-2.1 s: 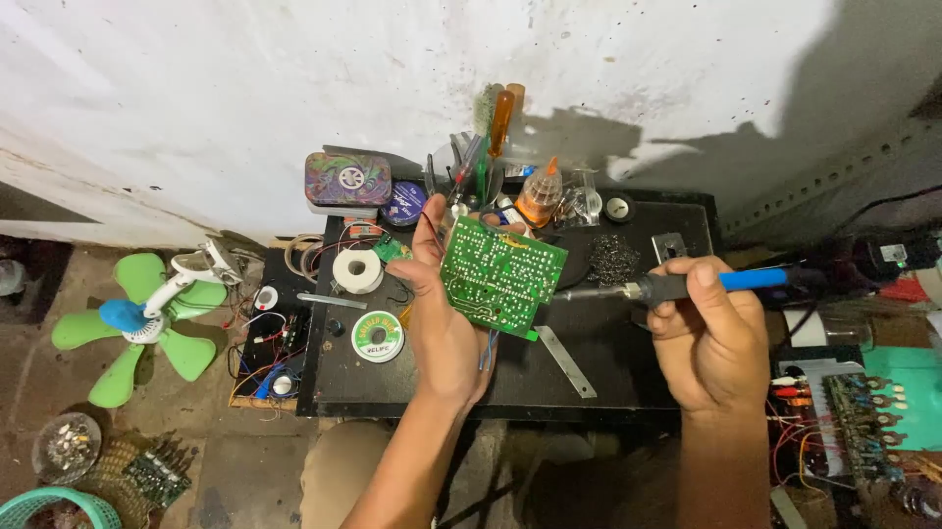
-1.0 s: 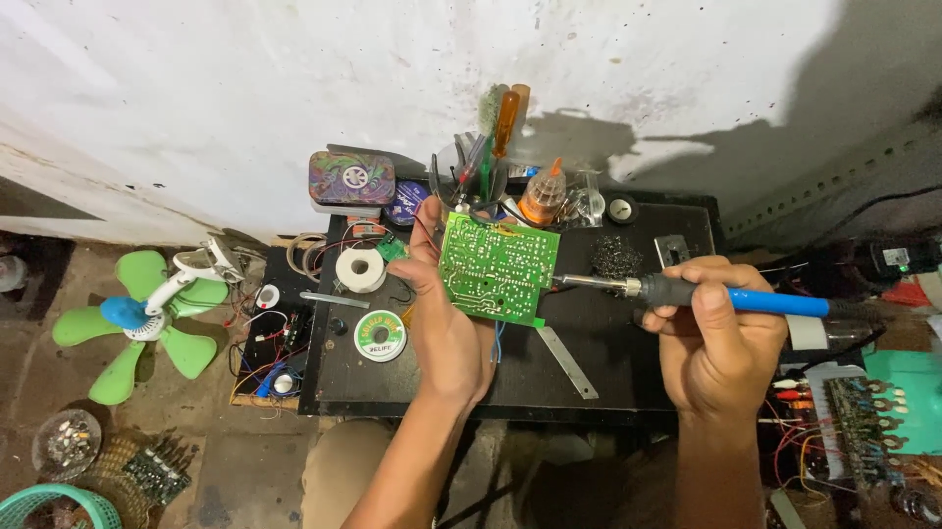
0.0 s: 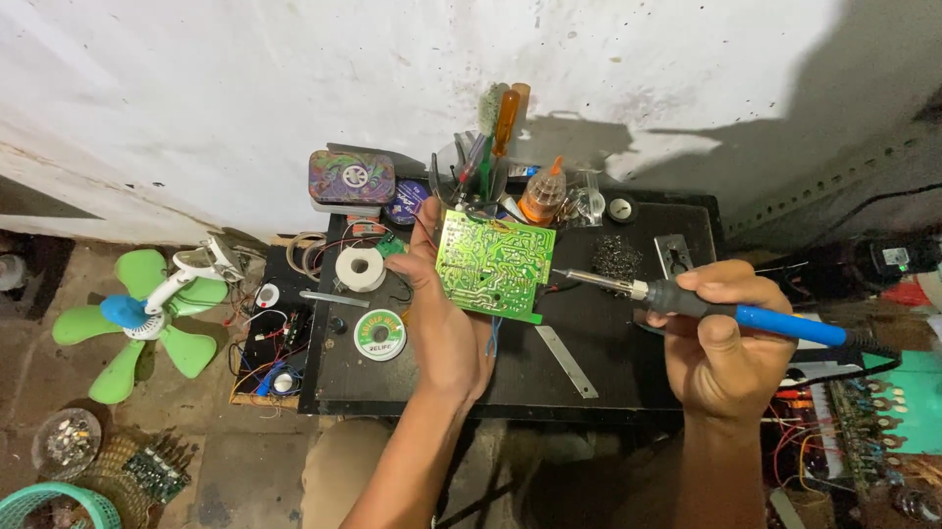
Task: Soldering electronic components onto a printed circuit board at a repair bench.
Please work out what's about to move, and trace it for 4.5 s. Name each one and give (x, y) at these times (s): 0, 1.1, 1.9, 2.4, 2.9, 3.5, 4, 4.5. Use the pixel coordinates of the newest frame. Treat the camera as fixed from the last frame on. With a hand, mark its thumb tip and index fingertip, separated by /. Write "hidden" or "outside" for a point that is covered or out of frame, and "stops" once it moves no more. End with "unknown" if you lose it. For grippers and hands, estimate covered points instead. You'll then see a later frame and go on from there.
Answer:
green printed circuit board: (495, 266) (479, 262) (510, 312) (510, 301) (513, 290) (505, 289) stops
blue-handled soldering iron: (689, 303) (684, 297) (706, 278) (686, 271) (801, 296) (687, 308) (679, 300) (676, 294)
left hand: (388, 259)/(433, 198) (373, 270)/(409, 204) (453, 245)/(487, 243) (439, 242)/(491, 232) (429, 250)/(483, 222) (414, 261)/(465, 219) (404, 268)/(455, 221) (402, 266)/(452, 218)
right hand: (714, 323)/(706, 294) (708, 297)/(692, 285) (679, 261)/(683, 270) (660, 259)/(664, 269) (843, 274)/(802, 288) (710, 287)/(688, 300) (708, 277)/(677, 290) (708, 267)/(676, 277)

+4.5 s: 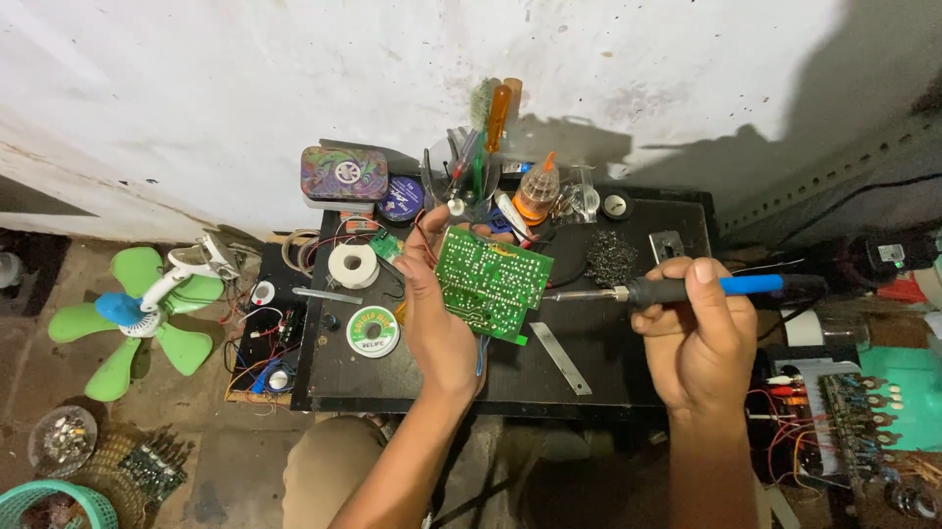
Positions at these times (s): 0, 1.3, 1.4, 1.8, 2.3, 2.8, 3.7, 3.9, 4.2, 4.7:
left hand: (392, 263)/(444, 214) (398, 257)/(446, 208) (397, 256)/(447, 208) (400, 255)/(451, 209) (407, 259)/(458, 208) (405, 259)/(454, 207) (403, 259)/(453, 207) (400, 259)/(450, 206) (398, 261)/(446, 205) (391, 259)/(426, 204)
right hand: (702, 264)/(669, 274) (704, 268)/(674, 279) (701, 268)/(671, 281) (698, 267)/(669, 278) (693, 261)/(670, 277) (698, 264)/(667, 278) (711, 269)/(679, 281) (706, 269)/(675, 280) (725, 275)/(687, 282) (709, 282)/(687, 288)

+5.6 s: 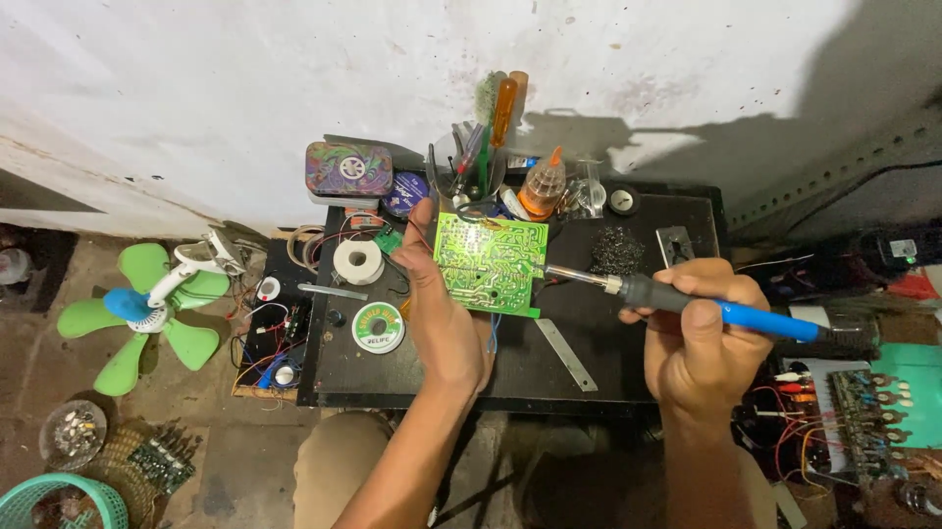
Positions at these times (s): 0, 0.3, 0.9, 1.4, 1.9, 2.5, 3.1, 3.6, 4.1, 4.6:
blue-handled soldering iron: (674, 300) (684, 299) (676, 308) (676, 319) (660, 322) (660, 324) (662, 323) (669, 327) (672, 326) (687, 268)
right hand: (696, 302)/(682, 289) (718, 311)/(704, 290) (692, 316)/(685, 297) (687, 332)/(687, 311) (661, 350)/(665, 318) (658, 355)/(663, 324) (663, 350)/(668, 324) (672, 350)/(673, 325) (672, 345)/(675, 320) (680, 251)/(688, 258)

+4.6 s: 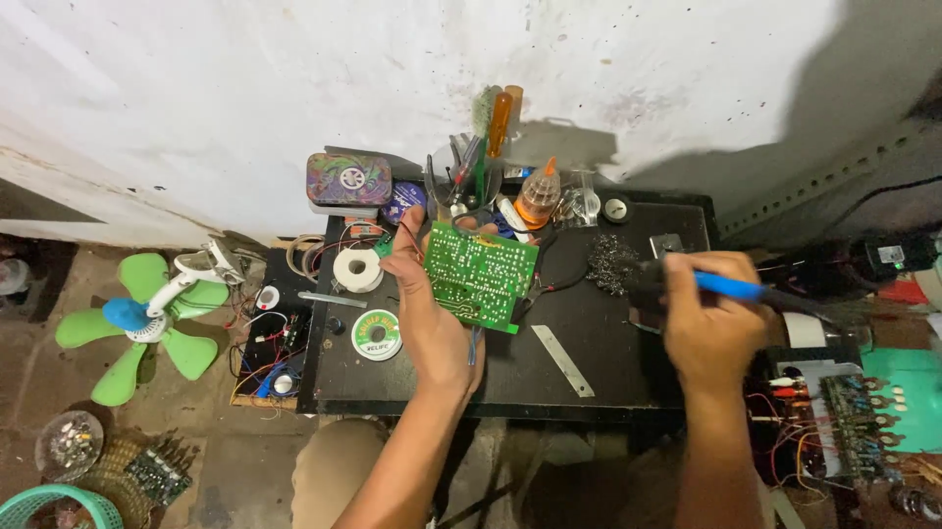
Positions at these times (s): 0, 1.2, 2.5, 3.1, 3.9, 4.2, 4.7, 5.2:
green printed circuit board: (480, 276) (420, 292) (475, 300) (494, 313) (494, 304) (497, 301) (491, 308) (503, 311)
blue-handled soldering iron: (680, 276) (787, 275) (683, 270) (685, 262) (704, 284) stops
left hand: (384, 262)/(422, 209) (386, 240)/(432, 228) (430, 257)/(471, 244) (442, 268)/(489, 247) (454, 262)/(498, 246) (435, 259)/(473, 235) (432, 260)/(462, 243) (429, 267)/(469, 244)
right hand: (674, 259)/(682, 267) (810, 278)/(806, 275) (715, 291)/(700, 280) (708, 297)/(690, 287) (544, 357)/(555, 332) (535, 336)/(543, 318) (534, 338)/(541, 323) (551, 328)/(557, 317)

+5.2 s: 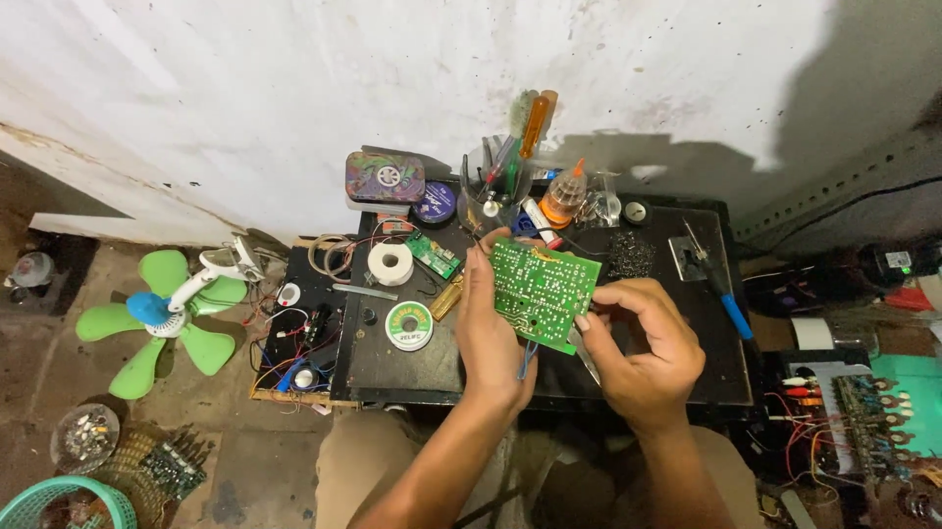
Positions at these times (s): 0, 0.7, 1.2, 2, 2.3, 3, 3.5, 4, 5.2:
green printed circuit board: (542, 294) (550, 299) (569, 284) (566, 284) (570, 315) (588, 352) (653, 317) (646, 328) (595, 335)
left hand: (473, 252)/(508, 232) (469, 261)/(510, 234) (526, 272)/(526, 229) (496, 247)/(575, 244) (524, 245)/(597, 275) (579, 286)/(576, 314) (586, 299)/(594, 273) (606, 331)/(612, 304) (575, 343)/(584, 323)
right hand: (586, 310)/(592, 299) (589, 311)/(605, 299) (611, 295)/(624, 287) (689, 336)/(708, 330) (637, 389)/(652, 279) (586, 405)/(583, 298) (610, 353)/(671, 264) (609, 370)/(653, 270) (578, 386)/(593, 289)

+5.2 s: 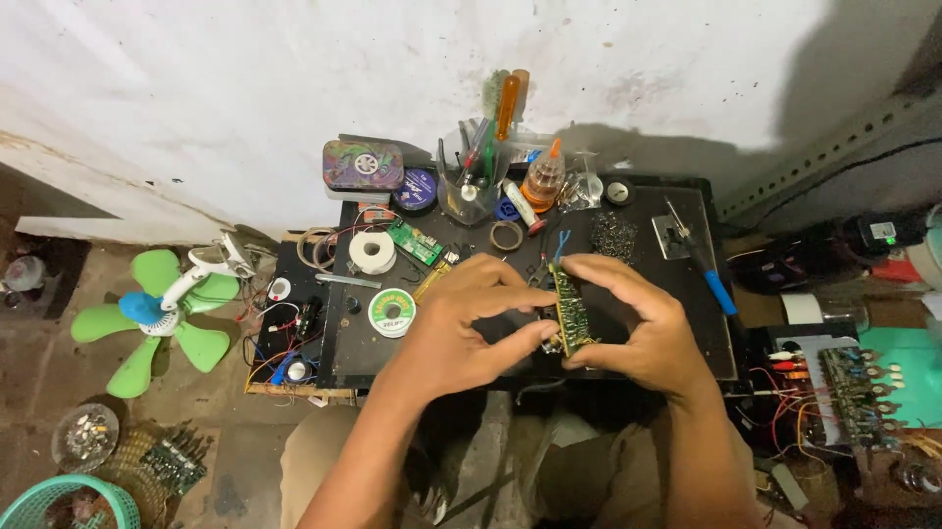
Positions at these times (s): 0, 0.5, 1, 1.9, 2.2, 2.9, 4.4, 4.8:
green printed circuit board: (571, 313) (591, 308) (569, 278) (559, 289) (568, 285) (613, 292) stops
blue-handled soldering iron: (701, 257) (701, 257) (710, 263) (713, 255) (746, 278) (710, 331) (712, 332) (704, 330)
left hand: (549, 321)/(557, 300) (554, 314)/(567, 291) (522, 290)/(532, 269) (500, 293)/(517, 276) (509, 290)/(524, 272) (551, 297)/(563, 277) stops
right hand: (558, 366)/(571, 269) (563, 356)/(594, 264) (691, 253)/(668, 256) (738, 267)/(712, 276) (786, 275)/(737, 285) (739, 330)/(699, 324) (742, 332)/(703, 328) (729, 329)/(694, 320)

